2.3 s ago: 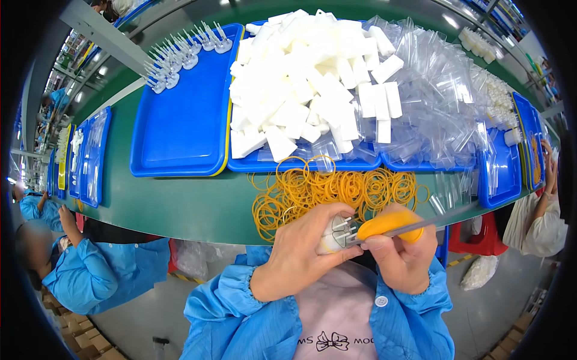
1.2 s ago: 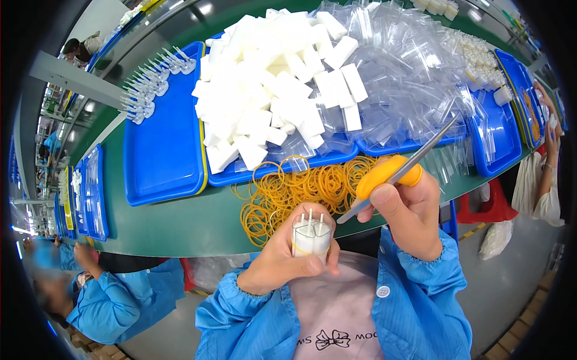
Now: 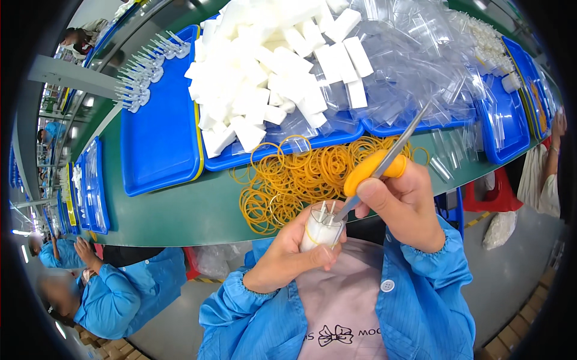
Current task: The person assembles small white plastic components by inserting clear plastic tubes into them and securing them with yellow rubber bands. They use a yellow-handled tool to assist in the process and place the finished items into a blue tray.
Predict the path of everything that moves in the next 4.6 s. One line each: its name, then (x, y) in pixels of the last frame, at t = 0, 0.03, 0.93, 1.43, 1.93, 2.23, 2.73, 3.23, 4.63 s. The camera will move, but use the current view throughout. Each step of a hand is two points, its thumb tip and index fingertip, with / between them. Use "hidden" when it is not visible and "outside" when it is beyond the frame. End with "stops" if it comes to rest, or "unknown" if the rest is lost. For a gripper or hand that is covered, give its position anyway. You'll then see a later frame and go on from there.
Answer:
white cylindrical assembly with rubber band: (322, 230) (322, 230) (326, 232) (326, 231) (328, 235) (329, 233) (312, 233) (258, 211) (241, 206)
metal tweezers: (386, 162) (382, 164) (382, 168) (384, 174) (411, 162) (390, 167) (435, 203) (352, 215) (329, 215)
left hand: (334, 252)/(340, 206) (335, 252)/(341, 207) (332, 253)/(337, 206) (327, 247)/(335, 205) (324, 251)/(338, 205) (319, 240)/(340, 209) (291, 236)/(326, 202) (244, 221)/(260, 178) (202, 199)/(246, 170)
right hand: (362, 186)/(351, 183) (360, 187)/(349, 185) (360, 197)/(349, 197) (357, 205)/(348, 199) (382, 188)/(368, 185) (370, 194)/(359, 192) (377, 217)/(374, 202) (378, 222)/(370, 210) (362, 218)/(368, 210)

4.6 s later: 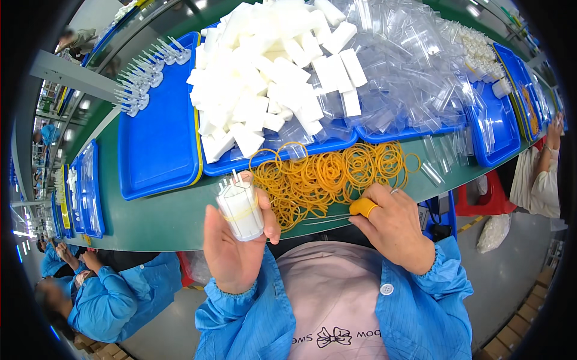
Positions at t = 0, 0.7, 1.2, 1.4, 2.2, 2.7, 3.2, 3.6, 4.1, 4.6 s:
white cylindrical assembly with rubber band: (241, 210) (338, 263) (363, 254) (364, 265) (354, 225) (343, 225) (347, 231) (353, 235) (350, 225) (359, 228)
left hand: (203, 202)/(246, 175) (303, 256)/(333, 207) (324, 301)/(332, 200) (348, 297)/(358, 213) (350, 288)/(302, 174) (338, 232)/(333, 174) (340, 242)/(340, 186) (334, 219)/(362, 197) (341, 228)/(358, 199) (344, 220)/(371, 201)
right hand: (356, 222)/(362, 214) (348, 302)/(331, 227) (382, 270)/(368, 189) (393, 262)/(360, 184) (356, 255)/(374, 191) (352, 252)/(357, 202) (351, 262)/(354, 216) (361, 270)/(363, 206) (361, 255)/(368, 201) (365, 259)/(372, 193)

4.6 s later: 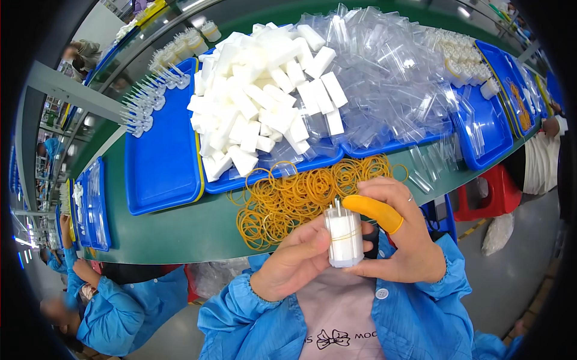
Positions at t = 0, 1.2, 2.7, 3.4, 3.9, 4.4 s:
white cylindrical assembly with rubber band: (343, 236) (347, 239) (489, 52) hidden hidden hidden
left hand: (326, 228)/(356, 211) (336, 242)/(356, 214) (160, 141)/(154, 123) (168, 120)/(166, 108) stops
right hand: (351, 265)/(352, 204) (347, 271)/(353, 216) (483, 45)/(477, 34) (415, 16)/(413, 11) (413, 44)/(402, 40) (411, 50)/(408, 44)

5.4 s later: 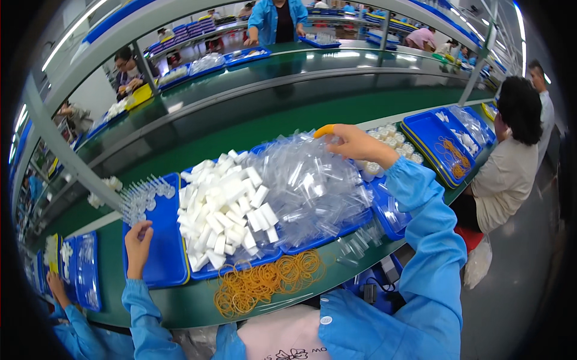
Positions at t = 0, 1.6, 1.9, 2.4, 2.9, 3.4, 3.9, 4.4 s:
left hand: (150, 231)/(149, 224) (167, 252)/(166, 240) outside outside/(190, 330) outside (111, 331)/outside (173, 262)/(177, 258) (165, 199)/(163, 188)
right hand: (329, 149)/(318, 136) (300, 158)/(286, 147) (287, 157)/(268, 147) (291, 184)/(269, 170) (296, 182)/(282, 171) (316, 279)/(310, 259) (328, 264)/(321, 245) (403, 195)/(403, 188)

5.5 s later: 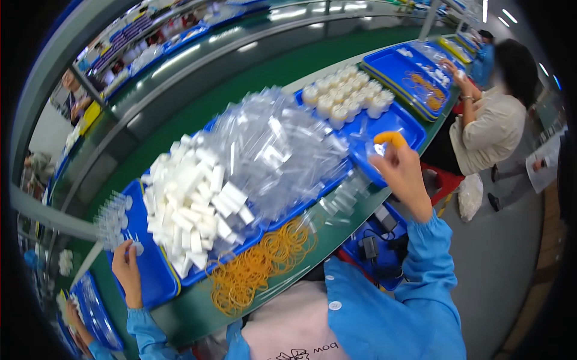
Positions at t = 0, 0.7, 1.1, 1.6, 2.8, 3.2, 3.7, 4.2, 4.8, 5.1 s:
white three-pronged plastic base: (134, 245) (140, 264) (177, 285) (186, 290) (248, 294) (250, 301) (256, 308) (257, 314) (245, 301) (247, 299)
white foam block: hidden (231, 200) (231, 200) (226, 209) (252, 250) (254, 262) (264, 285) (260, 298) (250, 285) (251, 282)
white foam block: hidden (237, 192) (237, 192) (229, 194) (264, 260) (274, 268) (286, 280) (285, 287) (249, 233) (245, 251)
clear plastic sleeve: (379, 150) (329, 214) hidden hidden hidden hidden hidden hidden hidden hidden
left hand: (130, 248)/(129, 243) (144, 271)/(137, 267) (182, 292)/(171, 287) (186, 294)/(179, 292) (250, 307)/(248, 297) (253, 314)/(250, 303) (258, 317)/(254, 308) (258, 322)/(251, 313) (243, 307)/(237, 298) (242, 305)/(239, 296)
right hand: (374, 157)/(377, 142) (340, 215)/(333, 204) (243, 213)/(242, 201) (234, 216)/(233, 203) (251, 238)/(247, 240) (262, 259)/(254, 251) (265, 278)/(282, 274) (260, 292)/(282, 281) (248, 222)/(244, 226) (241, 234)/(239, 243)

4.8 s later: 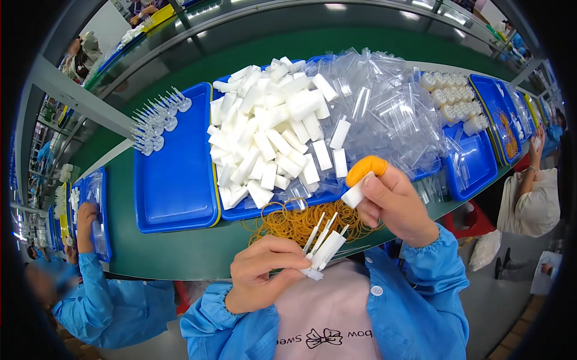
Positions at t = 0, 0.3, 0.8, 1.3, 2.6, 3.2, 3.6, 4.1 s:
white three-pronged plastic base: (314, 266) (315, 264) (316, 266) (308, 270) (302, 256) (291, 242) (286, 243) (286, 237)
white foam block: (328, 249) (330, 247) (330, 251) (321, 257) (321, 247) (315, 226) (316, 238) (312, 227)
white foam block: (357, 192) (343, 210) (338, 219) (334, 229) (312, 239) (300, 218) (299, 220) (292, 216)
left hand: (305, 271)/(307, 261) (304, 268)/(310, 258) (302, 274)/(317, 269) (295, 280)/(313, 273) (301, 260)/(273, 234) (289, 245)/(279, 232) (285, 241)/(274, 230) (286, 237)/(268, 211)
right hand: (365, 179)/(352, 182) (352, 190)/(336, 198) (339, 202)/(333, 195) (339, 217)/(341, 204) (324, 237)/(323, 214) (326, 229)/(324, 200) (330, 229)/(323, 213) (330, 235)/(317, 204)

